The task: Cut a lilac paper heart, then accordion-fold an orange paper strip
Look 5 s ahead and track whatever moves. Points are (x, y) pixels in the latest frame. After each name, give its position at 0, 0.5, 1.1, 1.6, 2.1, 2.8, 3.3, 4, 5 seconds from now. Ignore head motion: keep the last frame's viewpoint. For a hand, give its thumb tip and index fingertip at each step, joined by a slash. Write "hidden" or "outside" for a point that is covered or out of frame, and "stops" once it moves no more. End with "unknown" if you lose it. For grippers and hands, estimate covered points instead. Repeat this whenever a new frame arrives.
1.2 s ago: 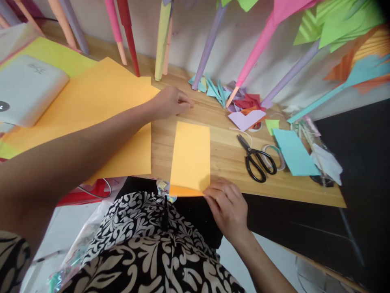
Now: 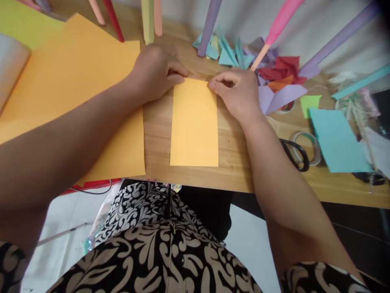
left hand: (183, 78)/(188, 73) (181, 77)/(186, 75) (178, 76)/(188, 75) (177, 76)/(186, 74) (179, 79)/(184, 82) (168, 90)/(174, 91) (162, 90)/(167, 96) unknown
right hand: (209, 84)/(209, 85) (207, 84)/(206, 78) (209, 83)/(205, 79) (208, 84)/(206, 81) (208, 85)/(201, 84) (210, 87)/(204, 85) (231, 89)/(222, 86) (209, 90)/(208, 89) (207, 91)/(205, 88)

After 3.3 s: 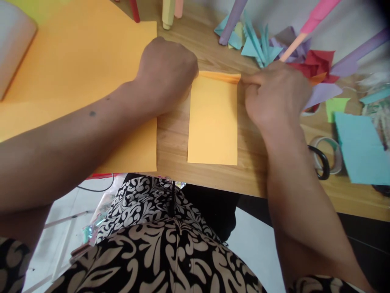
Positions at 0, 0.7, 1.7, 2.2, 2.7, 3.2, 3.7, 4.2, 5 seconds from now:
small orange paper strip: (214, 118) (208, 119) (205, 120) (208, 130) (207, 119) (200, 113) (194, 118) (197, 125) (199, 126)
right hand: (254, 84)/(243, 79) (228, 83)/(228, 81) (226, 83)/(224, 80) (220, 82)/(217, 87) (230, 76)/(231, 81) (245, 61)/(233, 68) (231, 81)/(228, 73) (230, 86)/(224, 83) (234, 78)/(227, 85)

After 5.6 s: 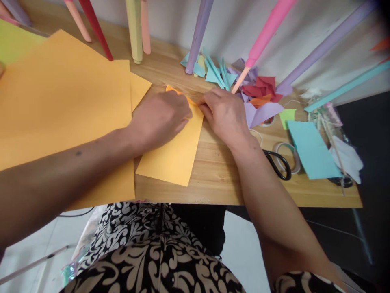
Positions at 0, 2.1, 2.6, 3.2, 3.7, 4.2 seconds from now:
small orange paper strip: (175, 142) (177, 141) (177, 144) (183, 145) (184, 145) (178, 137)
right hand: (196, 104)/(196, 110) (201, 107)/(197, 111) (195, 105)/(194, 106) (195, 105)/(192, 102) (193, 104)/(192, 108) (204, 95)/(206, 102)

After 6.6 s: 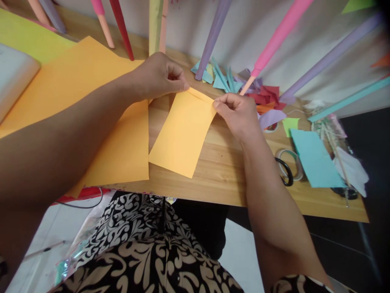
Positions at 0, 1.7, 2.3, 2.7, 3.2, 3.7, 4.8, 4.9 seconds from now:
small orange paper strip: (183, 131) hidden (207, 105) stops

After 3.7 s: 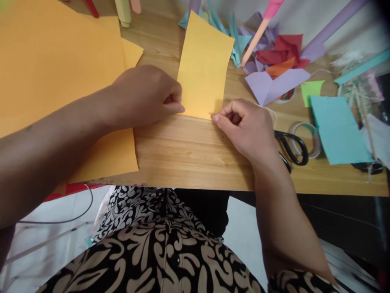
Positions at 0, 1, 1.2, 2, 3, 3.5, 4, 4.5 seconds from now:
small orange paper strip: (204, 69) (203, 70) (201, 71) (200, 73) (200, 104) (193, 127) (191, 124) (188, 120)
left hand: (180, 105)/(167, 107) (180, 112)/(162, 125) (173, 111)/(159, 125) (162, 103)/(168, 113) (164, 24)/(172, 69) (146, 10)/(162, 48) unknown
right hand: (214, 115)/(222, 123) (218, 124)/(207, 119) (224, 126)/(212, 123) (213, 118)/(212, 127) (245, 123)/(245, 125) (209, 77)/(210, 83) (204, 75)/(202, 83) (202, 77)/(202, 80)

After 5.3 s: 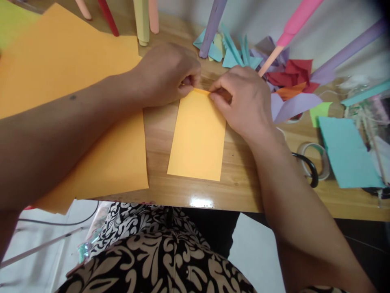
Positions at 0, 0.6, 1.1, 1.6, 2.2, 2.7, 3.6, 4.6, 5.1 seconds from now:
small orange paper strip: (199, 134) (197, 134) (195, 134) (198, 134) (199, 139) (196, 141) (195, 138) hidden (202, 101)
left hand: (186, 84)/(190, 88) (187, 82)/(191, 87) (188, 90)/(182, 95) (186, 91)/(180, 98) (194, 85)/(191, 96) (192, 88)/(191, 102) (189, 84)/(185, 97) unknown
right hand: (210, 94)/(207, 95) (208, 91)/(203, 95) (221, 106)/(208, 102) (233, 91)/(223, 90) (209, 97)/(209, 96) (205, 92)/(201, 99) (216, 89)/(213, 94) unknown

